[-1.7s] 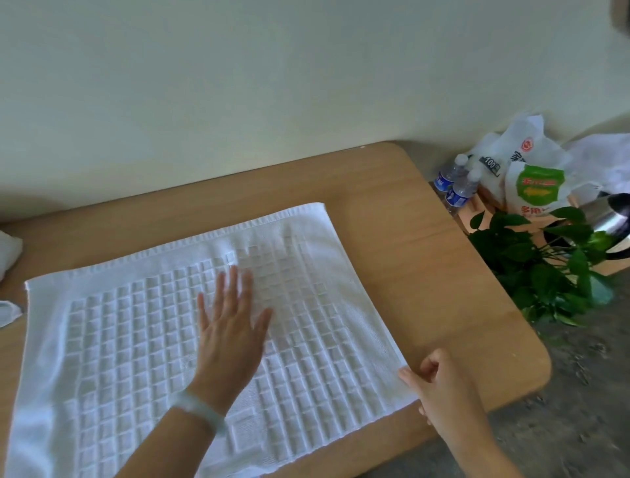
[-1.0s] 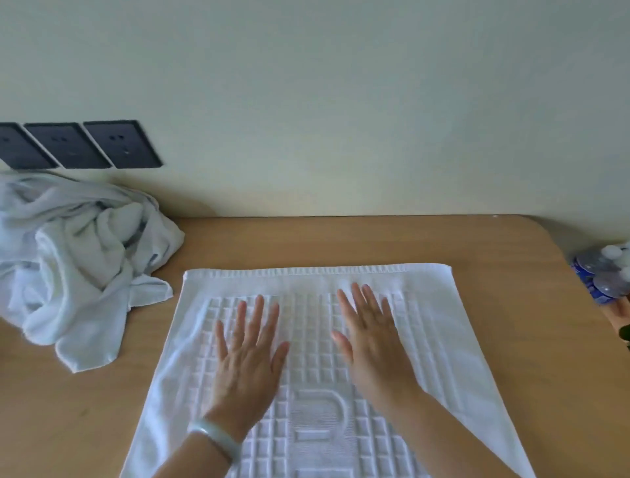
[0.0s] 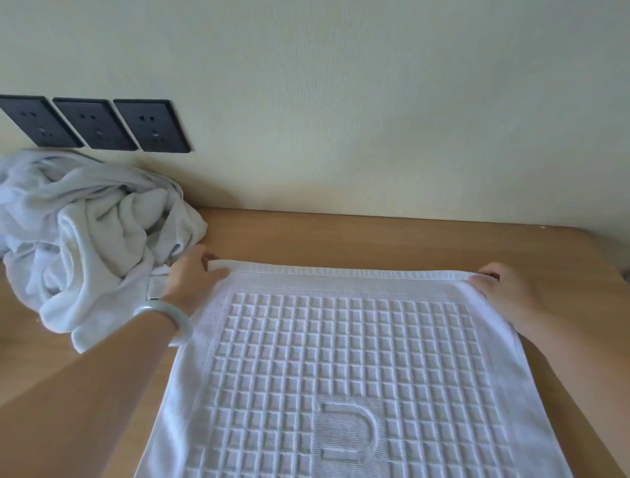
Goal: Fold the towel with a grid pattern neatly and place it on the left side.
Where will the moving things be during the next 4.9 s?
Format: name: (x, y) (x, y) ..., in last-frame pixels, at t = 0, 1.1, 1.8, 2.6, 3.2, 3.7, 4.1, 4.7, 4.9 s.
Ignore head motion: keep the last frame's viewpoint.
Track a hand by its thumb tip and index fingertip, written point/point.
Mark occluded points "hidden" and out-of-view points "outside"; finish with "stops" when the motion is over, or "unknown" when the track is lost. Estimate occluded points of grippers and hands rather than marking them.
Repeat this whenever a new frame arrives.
white grid-pattern towel: (349, 394) (357, 405) (349, 405) (352, 391) (352, 391) (352, 391) (352, 391) (363, 359) (368, 367)
left hand: (227, 269)/(216, 264) (200, 406)/(176, 370) outside outside/(226, 428) (282, 476)/(279, 407) (251, 356)/(241, 309) (203, 371)/(177, 337) (154, 458)/(168, 425) (174, 462)/(201, 415)
right hand: (472, 276)/(473, 279) (407, 366)/(429, 334) outside outside/(450, 441) (382, 457)/(410, 414) (438, 331)/(460, 300) (359, 301)/(359, 288) (202, 318)/(220, 289) (231, 303)/(231, 288)

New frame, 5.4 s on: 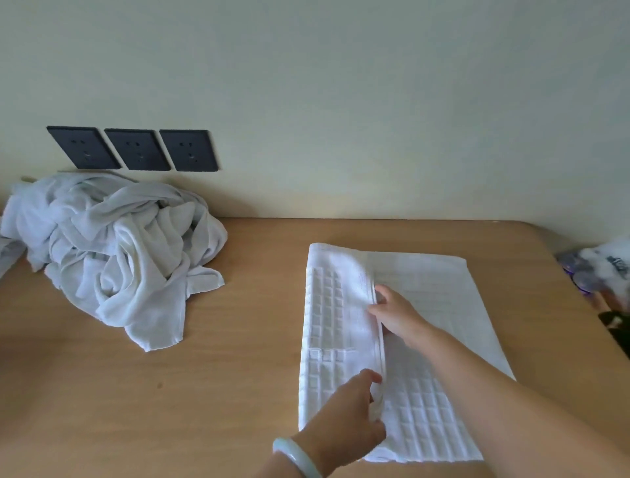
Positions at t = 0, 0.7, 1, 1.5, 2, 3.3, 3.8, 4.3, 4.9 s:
left hand: (380, 417)/(385, 374) outside/(328, 434) (318, 456)/(317, 439) (341, 430)/(331, 404) (352, 419)/(348, 397) (316, 446)/(350, 400) (313, 350)/(322, 320) (338, 300)/(342, 271) (365, 292)/(362, 262)
right hand: (371, 307)/(364, 290) (355, 288)/(356, 271) (348, 277)/(355, 263) (357, 279)/(363, 255) (352, 282)/(360, 257) (356, 281)/(354, 253) (338, 321)/(345, 294) (335, 368)/(363, 346) (340, 366)/(361, 342)

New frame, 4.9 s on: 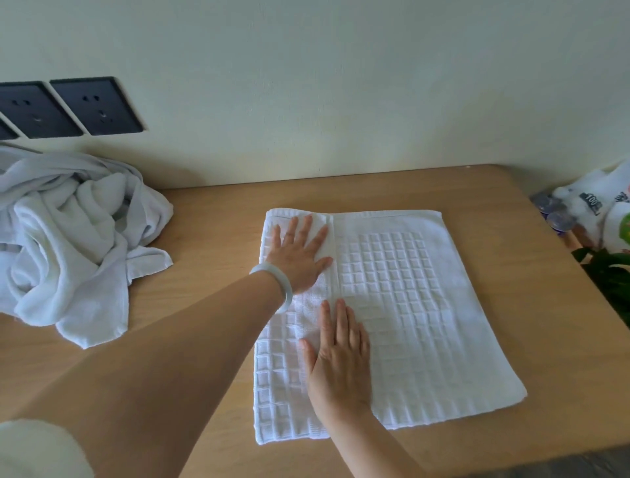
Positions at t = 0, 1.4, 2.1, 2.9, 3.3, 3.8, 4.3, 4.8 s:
white grid-pattern towel: (372, 317) (316, 317) (312, 316) (303, 322) (301, 324) (299, 321) (298, 320) (299, 314)
left hand: (330, 255)/(325, 223) (284, 262)/(272, 248) (285, 320)/(252, 293) (202, 293)/(181, 261) (202, 285)/(201, 274) (187, 283)/(189, 277) (185, 279)/(183, 292) (185, 270)/(186, 285)
right hand: (306, 337)/(329, 309) (259, 446)/(262, 382) (344, 274)/(349, 256) (394, 270)/(389, 244) (380, 278)/(385, 266) (383, 254)/(381, 258) (378, 249)/(389, 269) (379, 256)/(389, 262)

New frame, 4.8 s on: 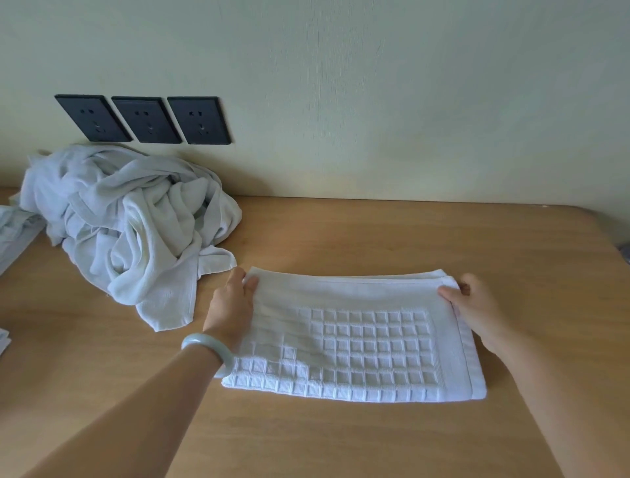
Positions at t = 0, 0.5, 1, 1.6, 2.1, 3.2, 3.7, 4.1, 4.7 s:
left hand: (251, 274)/(249, 288) (256, 279)/(248, 291) (249, 275)/(247, 289) (253, 279)/(248, 298) (243, 312)/(235, 336) (296, 293)/(297, 295) (331, 315)/(307, 280) (333, 322)/(334, 291) (293, 299)/(269, 266)
right hand: (439, 289)/(450, 297) (449, 289)/(462, 296) (438, 280)/(446, 283) (441, 273)/(450, 301) (468, 320)/(473, 349) (331, 313)/(327, 301) (332, 284)/(339, 276) (338, 267)/(344, 267) (400, 294)/(416, 268)

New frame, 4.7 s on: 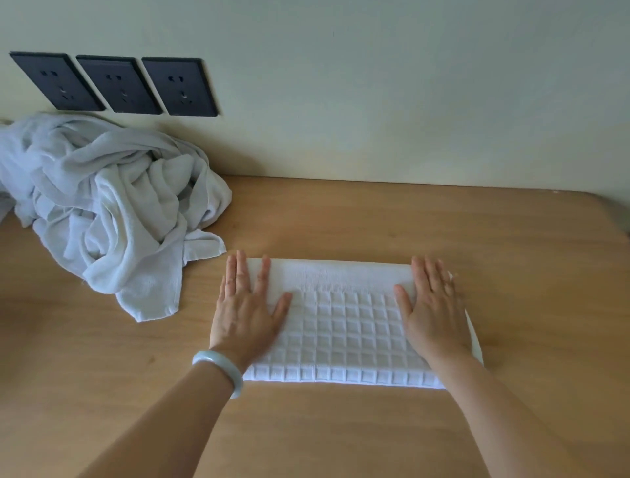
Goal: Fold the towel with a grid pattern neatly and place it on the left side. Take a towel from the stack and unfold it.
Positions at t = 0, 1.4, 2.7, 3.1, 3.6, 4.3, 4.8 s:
white grid-pattern towel: (346, 321) (106, 286) outside outside outside outside outside
left hand: (286, 290)/(261, 253) outside outside outside outside outside outside
right hand: (402, 284)/(419, 256) (235, 196)/(244, 209) outside outside outside outside outside/(24, 151)

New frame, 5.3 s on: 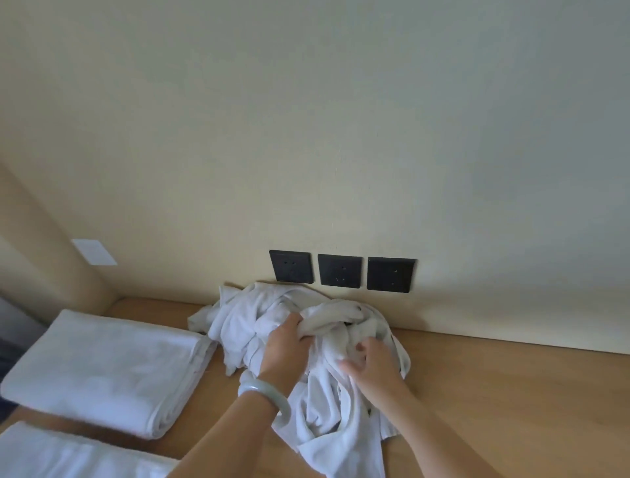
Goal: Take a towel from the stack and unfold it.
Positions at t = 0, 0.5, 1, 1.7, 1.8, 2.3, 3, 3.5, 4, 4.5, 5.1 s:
plain white towel: (333, 330) (438, 298) outside outside outside outside outside outside outside outside outside
left hand: (305, 331)/(307, 334) (391, 233)/(369, 191) outside outside outside outside outside outside outside outside outside
right hand: (343, 360)/(354, 350) (444, 277)/(437, 285) outside outside outside outside outside outside outside outside outside

